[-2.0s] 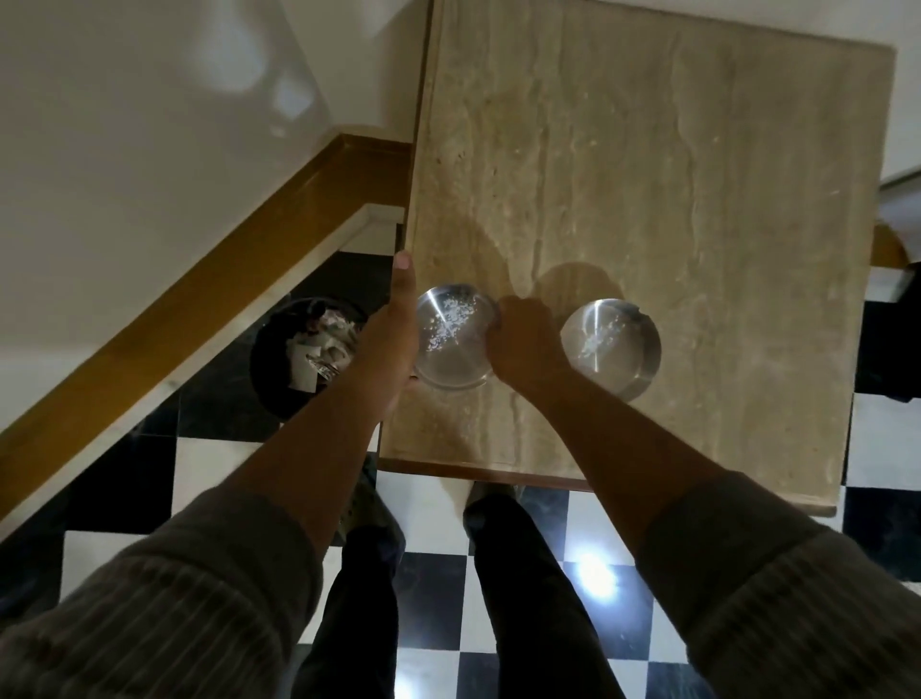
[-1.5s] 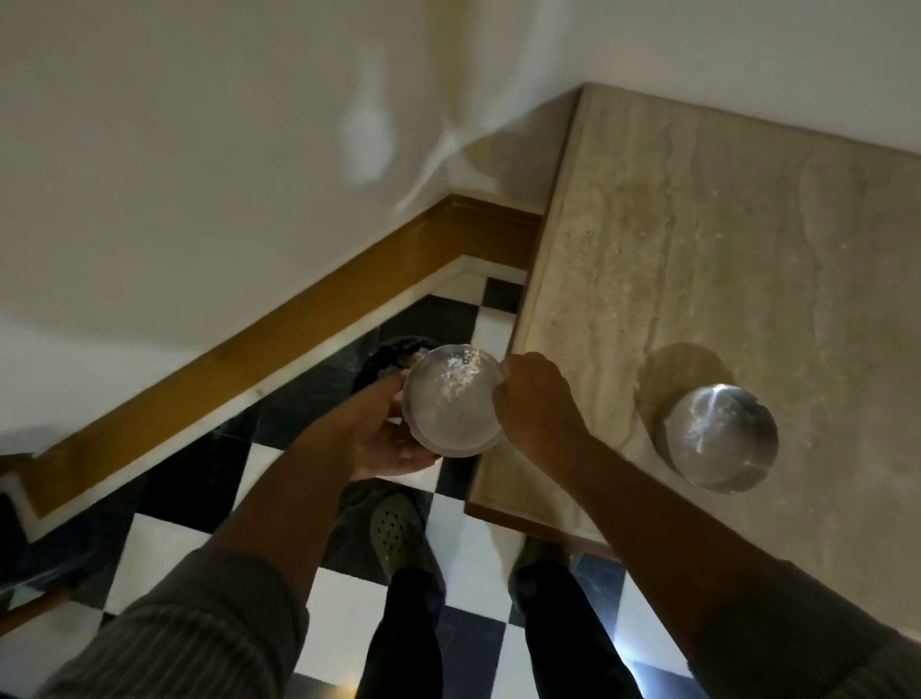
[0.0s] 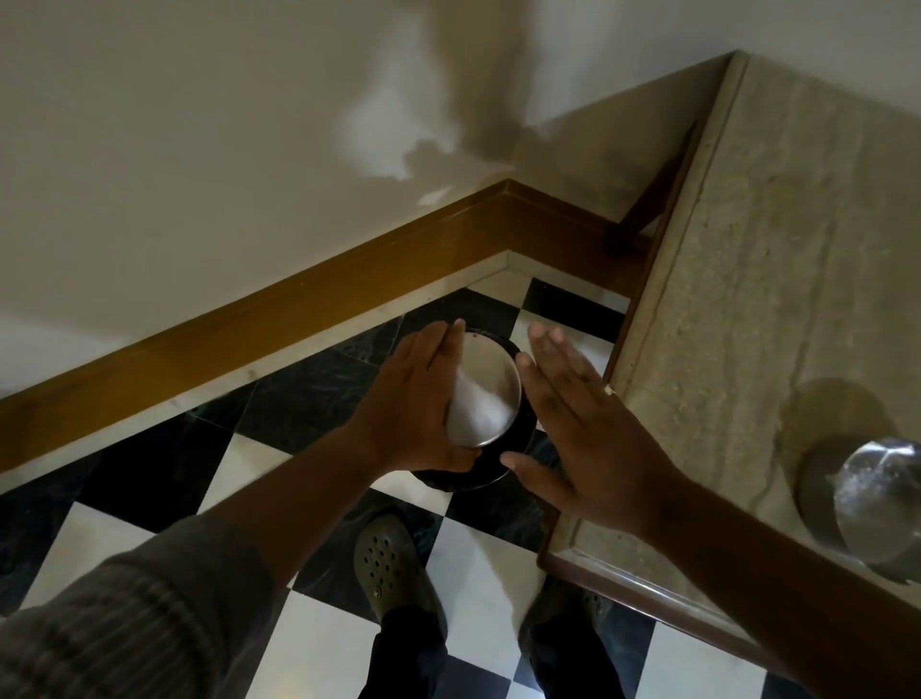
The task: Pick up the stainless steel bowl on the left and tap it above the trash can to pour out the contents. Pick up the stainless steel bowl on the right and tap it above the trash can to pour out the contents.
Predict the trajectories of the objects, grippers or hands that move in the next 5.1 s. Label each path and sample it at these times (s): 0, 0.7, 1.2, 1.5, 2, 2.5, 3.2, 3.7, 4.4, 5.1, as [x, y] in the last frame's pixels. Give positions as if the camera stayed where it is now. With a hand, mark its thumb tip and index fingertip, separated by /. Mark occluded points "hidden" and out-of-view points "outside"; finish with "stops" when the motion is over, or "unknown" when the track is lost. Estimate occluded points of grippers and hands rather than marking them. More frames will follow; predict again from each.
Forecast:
stainless steel bowl: [476, 388] [492, 392] [487, 407] [482, 398] [470, 390] [465, 384] [694, 425] [721, 432] stops
left hand: [484, 458]/[454, 327] [511, 454]/[474, 336] [505, 469]/[472, 354] [507, 454]/[467, 349] [499, 422]/[456, 343] [416, 334]/[425, 351] [699, 340]/[702, 387] [780, 360]/[740, 383] outside/[878, 497] outside/[899, 455]
right hand: [504, 446]/[525, 349] [484, 533]/[488, 383] [491, 551]/[485, 401] [481, 530]/[493, 361] [511, 441]/[492, 388] [523, 385]/[512, 383] [753, 443]/[732, 461] [752, 453]/[731, 462] [867, 600]/[862, 613] outside

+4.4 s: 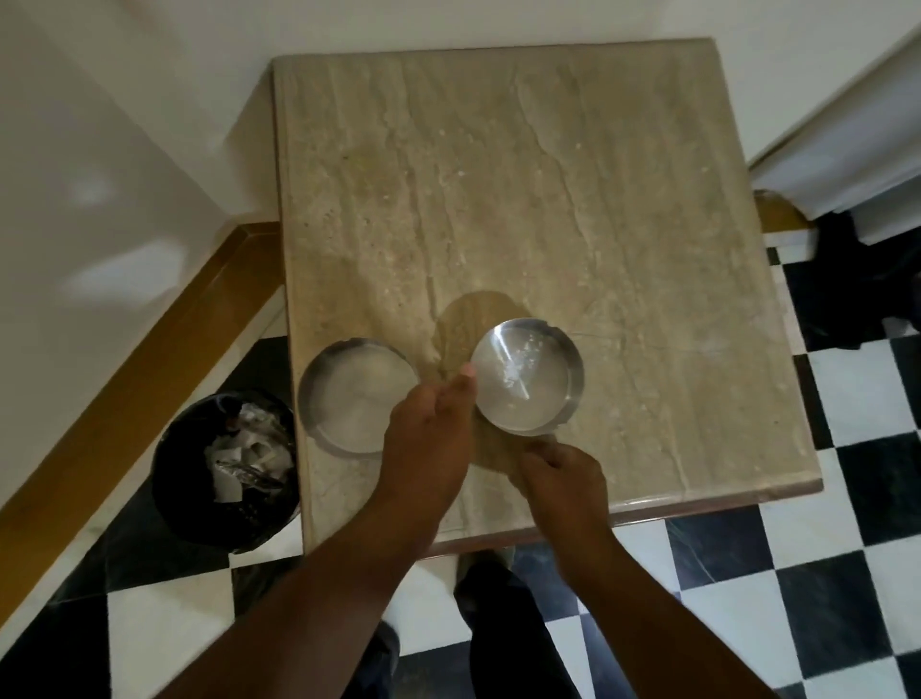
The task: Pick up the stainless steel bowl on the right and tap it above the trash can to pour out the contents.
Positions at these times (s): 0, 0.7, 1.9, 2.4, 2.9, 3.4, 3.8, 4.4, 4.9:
stainless steel bowl: [527, 376] [526, 376] [88, 471] [195, 452] [207, 451] [207, 450] [203, 461] [193, 467] [183, 462]
left hand: [462, 360]/[474, 386] [499, 324]/[502, 338] outside/[107, 429] [207, 508]/[134, 410] [216, 504]/[152, 416] [220, 500]/[152, 419] [211, 505]/[152, 421] [200, 528]/[137, 415] [175, 494]/[131, 412]
right hand: [526, 459]/[513, 475] [575, 351]/[558, 369] [61, 434]/[82, 457] [102, 483]/[133, 402] [204, 581]/[186, 462] [173, 595]/[162, 458] [169, 596]/[157, 457] [160, 584]/[116, 446] [222, 493]/[174, 449]

